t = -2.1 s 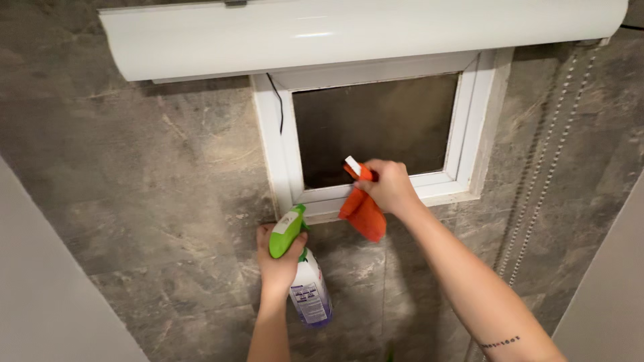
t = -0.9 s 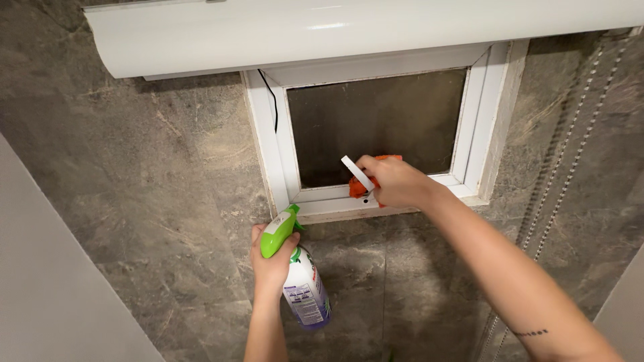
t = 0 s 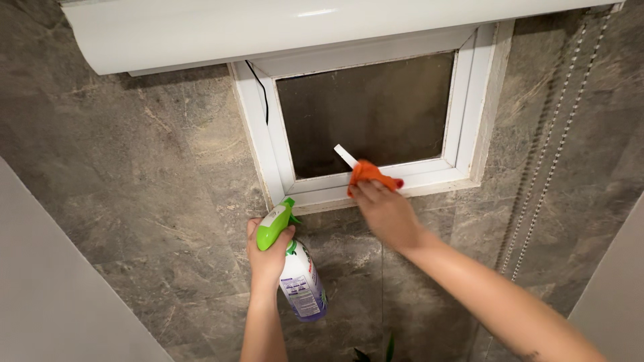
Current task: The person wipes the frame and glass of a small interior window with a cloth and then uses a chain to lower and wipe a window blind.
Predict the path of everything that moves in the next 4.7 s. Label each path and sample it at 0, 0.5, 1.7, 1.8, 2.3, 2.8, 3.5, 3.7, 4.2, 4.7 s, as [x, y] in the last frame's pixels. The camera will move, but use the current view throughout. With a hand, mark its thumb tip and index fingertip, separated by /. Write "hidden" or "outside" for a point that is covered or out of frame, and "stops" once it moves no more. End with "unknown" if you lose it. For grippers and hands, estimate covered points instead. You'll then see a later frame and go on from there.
spray bottle with green trigger: [297, 267] [286, 275] [280, 282] [283, 283] [263, 308] [241, 333] [278, 315] [317, 292] [321, 271] [324, 267]
orange cleaning cloth: [370, 177] [299, 184] [328, 197] [380, 191] [327, 218] [229, 224] [375, 205] [367, 201] [378, 201] [381, 195]
left hand: [291, 227]/[285, 222] [272, 241]/[261, 224] [268, 250]/[256, 240] [269, 249]/[256, 238] [245, 274]/[225, 262] [219, 300]/[199, 285] [264, 279]/[254, 266] [310, 257]/[300, 242] [321, 237]/[313, 226] [318, 232]/[311, 218]
right hand: [368, 206]/[359, 188] [293, 205]/[283, 195] [325, 222]/[312, 205] [380, 215]/[366, 190] [318, 250]/[309, 227] [224, 241]/[218, 234] [358, 231]/[349, 204] [362, 227]/[351, 199] [368, 226]/[361, 204] [363, 214]/[357, 200]

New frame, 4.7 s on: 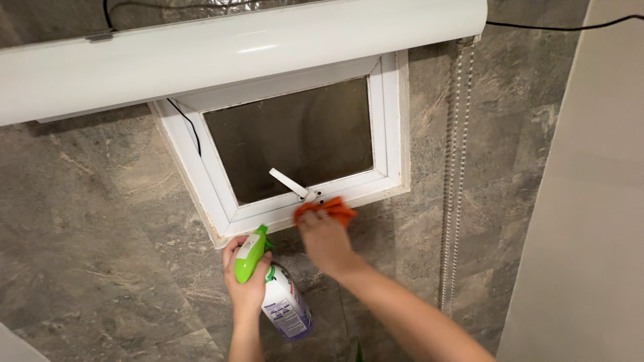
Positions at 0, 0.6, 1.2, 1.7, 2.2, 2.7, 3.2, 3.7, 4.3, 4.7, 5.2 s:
spray bottle with green trigger: [278, 290] [295, 286] [296, 283] [294, 281] [296, 284] [297, 283] [296, 285] [295, 286] [293, 284] [290, 284] [304, 274]
orange cleaning cloth: [326, 211] [379, 170] [387, 114] [387, 104] [391, 72] [389, 95] [390, 75] [388, 89] [394, 86] [388, 81] [394, 114]
left hand: [268, 255]/[260, 243] [290, 244]/[279, 233] [292, 246]/[284, 236] [290, 245]/[283, 234] [291, 246]/[283, 236] [292, 245]/[283, 234] [293, 247]/[286, 237] [291, 248]/[285, 236] [291, 248]/[285, 238] [289, 247]/[283, 239] [301, 241]/[285, 225]
right hand: [311, 231]/[304, 219] [386, 174]/[381, 157] [375, 153]/[371, 116] [369, 134]/[374, 93] [374, 116]/[373, 75] [380, 128]/[376, 83] [378, 116]/[380, 71] [376, 127]/[382, 82] [371, 114]/[391, 75] [371, 109]/[383, 74] [380, 132]/[388, 104]

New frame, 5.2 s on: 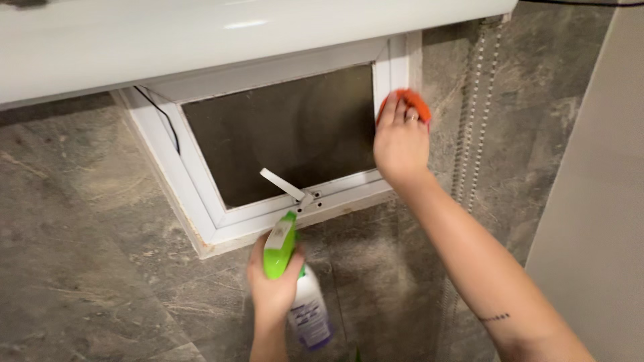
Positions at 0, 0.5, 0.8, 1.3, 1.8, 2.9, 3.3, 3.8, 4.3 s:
spray bottle with green trigger: [301, 289] [403, 165] [417, 127] [410, 124] [358, 123] [203, 197] [175, 271] outside outside
orange cleaning cloth: [406, 107] [473, 94] [477, 94] [476, 99] [477, 98] [347, 191] [304, 250] [258, 304] [340, 310]
left hand: [299, 251]/[280, 232] [397, 117]/[390, 93] [403, 77]/[403, 71] [386, 78]/[382, 66] [312, 88]/[305, 74] [130, 167]/[109, 143] [146, 217]/[126, 208] [160, 319]/[146, 313] [268, 310]/[250, 306]
right hand: [389, 127]/[399, 94] [463, 122]/[458, 86] [467, 124]/[461, 88] [469, 128]/[459, 93] [468, 131]/[461, 91] [356, 205]/[329, 185] [315, 264]/[287, 247] [267, 284]/[250, 267] [334, 292]/[331, 278]

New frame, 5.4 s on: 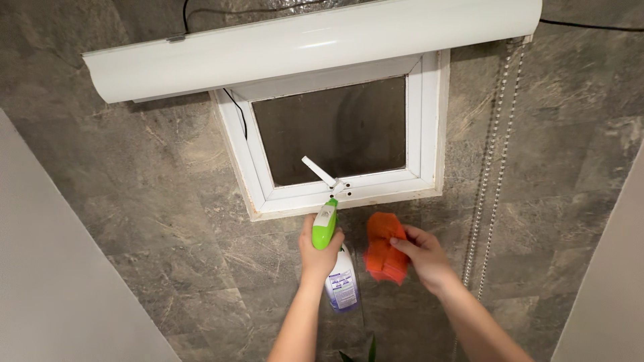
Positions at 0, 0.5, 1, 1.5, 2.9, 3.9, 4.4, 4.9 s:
spray bottle with green trigger: [337, 263] [306, 262] [295, 262] [295, 261] [292, 264] [288, 268] [278, 264] [278, 262]
orange cleaning cloth: [385, 246] [344, 184] [340, 198] [336, 209] [306, 177] [318, 105] [292, 105] [312, 103]
left hand: [338, 229]/[328, 224] [307, 232]/[298, 221] [296, 233]/[286, 216] [294, 233]/[286, 216] [294, 236]/[283, 216] [290, 234]/[282, 218] [281, 230]/[277, 216] [282, 229]/[278, 216]
right hand: [396, 239]/[390, 228] [337, 201]/[336, 186] [340, 189]/[340, 178] [341, 189]/[341, 177] [309, 170]/[312, 159] [309, 129]/[299, 106] [293, 128]/[283, 105] [310, 124]/[297, 101]

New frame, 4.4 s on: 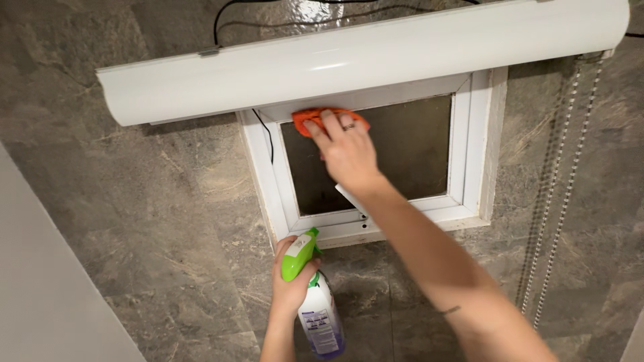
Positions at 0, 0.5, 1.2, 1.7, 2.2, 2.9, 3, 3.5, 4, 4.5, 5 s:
spray bottle with green trigger: [316, 301] [316, 298] [418, 237] [443, 193] [468, 179] [313, 237] [302, 236] [284, 252] [279, 265] [247, 319] [251, 320]
orange cleaning cloth: [328, 121] [351, 118] [449, 197] [493, 228] [492, 237] [398, 256] [383, 264] [370, 277] [357, 278] [295, 217] [263, 166]
left hand: [316, 261]/[310, 245] [317, 259]/[311, 244] [420, 193]/[415, 173] [449, 144]/[443, 130] [478, 137]/[469, 126] [301, 191]/[291, 176] [291, 189]/[280, 178] [277, 206]/[264, 199] [269, 223]/[255, 218] [241, 273]/[231, 267] [251, 279]/[241, 265]
right hand: [329, 146]/[319, 121] [347, 142]/[335, 116] [457, 207]/[450, 178] [504, 229]/[494, 202] [504, 235]/[492, 210] [406, 253]/[393, 229] [392, 260]/[379, 236] [379, 272]/[365, 249] [364, 272]/[350, 253] [304, 235]/[293, 216] [272, 169]/[261, 153]

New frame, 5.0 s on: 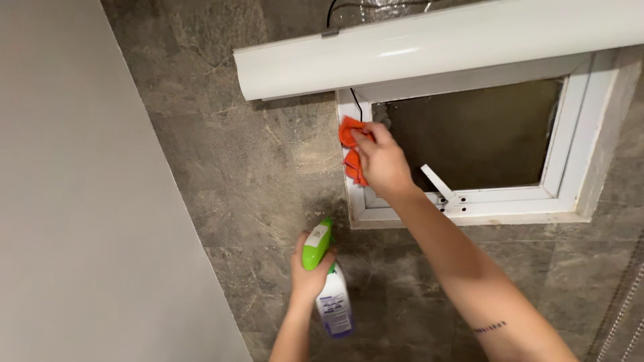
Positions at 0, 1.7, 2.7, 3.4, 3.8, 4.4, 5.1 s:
spray bottle with green trigger: [329, 286] [348, 282] [378, 298] [443, 279] [448, 273] [429, 259] [426, 260]
orange cleaning cloth: [353, 150] [364, 109] [405, 222] [565, 180] [565, 138] [554, 176] [559, 112]
left hand: [331, 251]/[323, 237] [347, 248]/[335, 228] [378, 265]/[368, 243] [448, 247]/[436, 226] [452, 243]/[442, 223] [432, 226]/[422, 212] [428, 225]/[419, 210]
right hand: [362, 153]/[353, 137] [357, 146]/[355, 130] [404, 255]/[397, 230] [545, 200]/[548, 174] [537, 174]/[547, 138] [532, 197]/[538, 171] [544, 150]/[546, 126]

